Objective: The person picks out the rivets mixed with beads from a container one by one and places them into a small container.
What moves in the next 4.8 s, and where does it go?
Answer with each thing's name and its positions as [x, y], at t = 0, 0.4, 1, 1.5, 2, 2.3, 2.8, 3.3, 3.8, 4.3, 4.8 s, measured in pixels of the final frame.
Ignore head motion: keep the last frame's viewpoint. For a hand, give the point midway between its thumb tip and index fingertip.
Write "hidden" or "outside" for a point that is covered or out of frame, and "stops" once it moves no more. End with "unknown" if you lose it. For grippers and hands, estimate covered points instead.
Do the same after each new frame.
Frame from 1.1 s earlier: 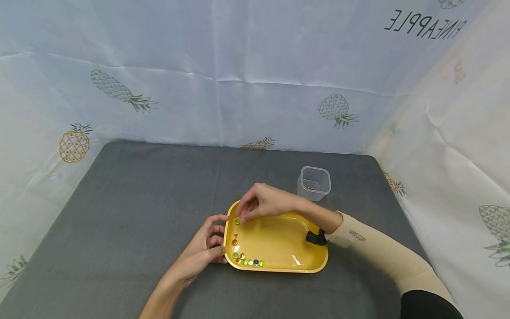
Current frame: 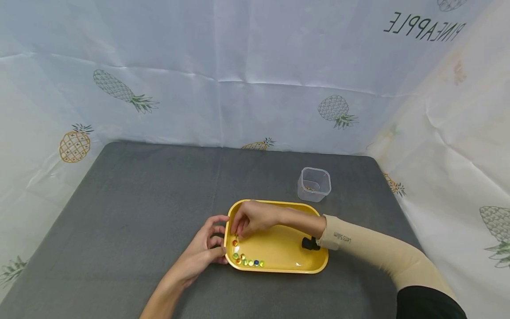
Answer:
small metal rivet: [237, 237] [237, 237] [237, 238] [237, 237] [237, 233] [240, 228] [243, 218] [251, 206] [261, 196] [270, 188] [284, 181]
right hand: [235, 240] [235, 241] [235, 242] [236, 241] [237, 235] [239, 231] [244, 221] [253, 210] [263, 199] [274, 192] [288, 184]

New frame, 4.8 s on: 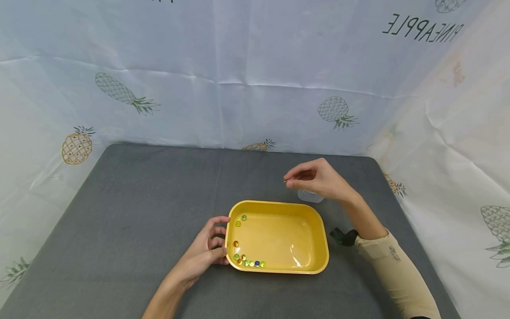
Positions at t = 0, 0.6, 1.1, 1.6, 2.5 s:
small metal rivet: [284, 182] [301, 175] [308, 172] stops
right hand: [288, 185] [305, 179] [312, 175] stops

